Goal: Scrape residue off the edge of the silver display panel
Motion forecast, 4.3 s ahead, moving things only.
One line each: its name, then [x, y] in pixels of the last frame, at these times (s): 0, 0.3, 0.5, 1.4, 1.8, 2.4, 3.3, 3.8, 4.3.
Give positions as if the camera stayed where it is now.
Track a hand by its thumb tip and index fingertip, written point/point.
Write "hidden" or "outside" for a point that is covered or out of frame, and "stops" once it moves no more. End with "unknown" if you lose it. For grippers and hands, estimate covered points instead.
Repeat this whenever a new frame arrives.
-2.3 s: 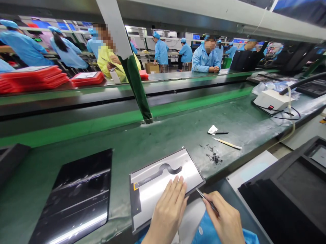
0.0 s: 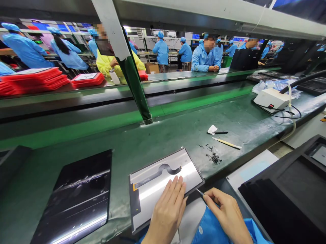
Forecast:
metal tweezers: [206, 197] [205, 196] [208, 198] [210, 191] [210, 190] [211, 190] stops
left hand: [183, 196]/[186, 184] [182, 196]/[186, 183] [182, 196]/[186, 184] [183, 198]/[192, 189] [180, 197]/[193, 191] [176, 198]/[192, 191] [177, 197]/[194, 189] [179, 198]/[192, 192] [179, 199]/[192, 192]
right hand: [204, 193]/[204, 203] [203, 193]/[204, 204] [204, 196]/[202, 201] [209, 190]/[207, 197] [210, 192]/[208, 197] [212, 192]/[209, 198] stops

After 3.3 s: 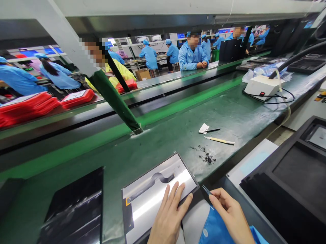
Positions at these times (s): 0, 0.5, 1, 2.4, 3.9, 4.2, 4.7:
metal tweezers: [209, 193] [210, 194] [210, 195] [211, 195] [210, 195] [210, 197] [202, 206]
left hand: [174, 207]/[191, 195] [176, 208]/[189, 198] [175, 209]/[189, 199] [170, 208]/[189, 198] [172, 208]/[190, 197] [173, 208]/[189, 198] [179, 203]/[184, 186]
right hand: [209, 195]/[208, 200] [210, 196]/[208, 201] [210, 196]/[208, 201] [210, 196]/[209, 201] [210, 197]/[208, 202] [210, 197]/[209, 203] [201, 206]/[198, 208]

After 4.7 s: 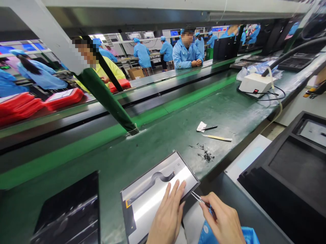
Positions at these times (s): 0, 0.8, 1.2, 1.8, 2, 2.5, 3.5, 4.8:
metal tweezers: [203, 203] [203, 201] [201, 200] [204, 200] [204, 200] [208, 195] [209, 197] [204, 201]
left hand: [180, 202]/[185, 185] [180, 202]/[184, 184] [180, 202]/[184, 184] [180, 202]/[185, 184] [179, 202]/[186, 185] [175, 204]/[191, 194] [173, 205]/[190, 195] [180, 203]/[188, 193]
right hand: [202, 203]/[199, 205] [201, 201]/[199, 207] [198, 195]/[205, 208] [201, 202]/[200, 206] [202, 201]/[200, 204] [206, 198]/[205, 200] [206, 199]/[205, 202] [203, 202]/[200, 207]

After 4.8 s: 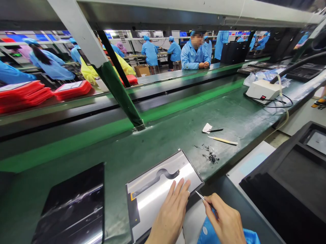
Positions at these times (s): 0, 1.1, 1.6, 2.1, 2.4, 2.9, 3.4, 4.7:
left hand: [183, 201]/[192, 192] [175, 204]/[194, 193] [175, 203]/[193, 193] [175, 203]/[194, 193] [176, 203]/[194, 193] [174, 203]/[194, 192] [182, 199]/[191, 184] [196, 215]/[200, 222]
right hand: [206, 202]/[203, 207] [205, 199]/[204, 204] [207, 199]/[206, 204] [207, 199]/[206, 204] [207, 200]/[206, 205] [207, 200]/[206, 206] [203, 202]/[201, 204] [201, 197]/[203, 209]

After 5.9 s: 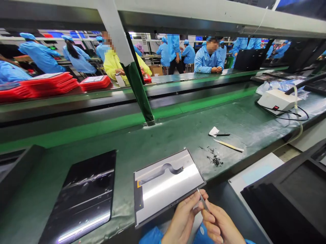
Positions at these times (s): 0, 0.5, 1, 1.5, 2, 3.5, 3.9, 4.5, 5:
metal tweezers: [204, 203] [206, 203] [205, 199] [208, 197] [207, 195] [226, 185] [235, 175] [244, 168] [245, 163]
left hand: [200, 192]/[205, 196] [203, 191]/[204, 193] [204, 189]/[207, 194] [194, 204]/[199, 188] [188, 195]/[196, 185] stops
right hand: [206, 197]/[207, 217] [207, 201]/[206, 214] [206, 202]/[209, 211] [204, 201]/[206, 206] [208, 193]/[204, 203] [227, 180]/[220, 189] [236, 172]/[229, 181] [245, 163]/[237, 171] [246, 158]/[238, 165]

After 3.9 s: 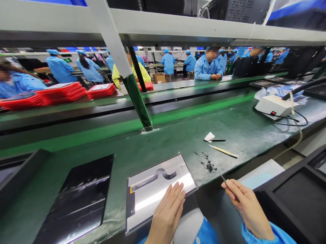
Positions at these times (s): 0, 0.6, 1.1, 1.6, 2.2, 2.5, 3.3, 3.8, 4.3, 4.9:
metal tweezers: [226, 182] [235, 175] [236, 170] [238, 169] [209, 180] [201, 194] [199, 192] [199, 192] stops
left hand: [180, 201]/[186, 193] [180, 200]/[186, 191] [179, 200]/[186, 192] [179, 201]/[186, 192] [187, 181]/[192, 188] [192, 179]/[194, 184] [188, 184]/[192, 190] [188, 186]/[192, 191] [192, 192]/[196, 176] [191, 193]/[196, 178]
right hand: [226, 178]/[222, 188] [235, 170]/[229, 178] [236, 164]/[231, 172] [238, 163]/[232, 170] [208, 177]/[206, 189] [202, 192]/[203, 204] [201, 193]/[197, 200] [200, 193]/[197, 199] [202, 194]/[199, 205] [203, 192]/[199, 204]

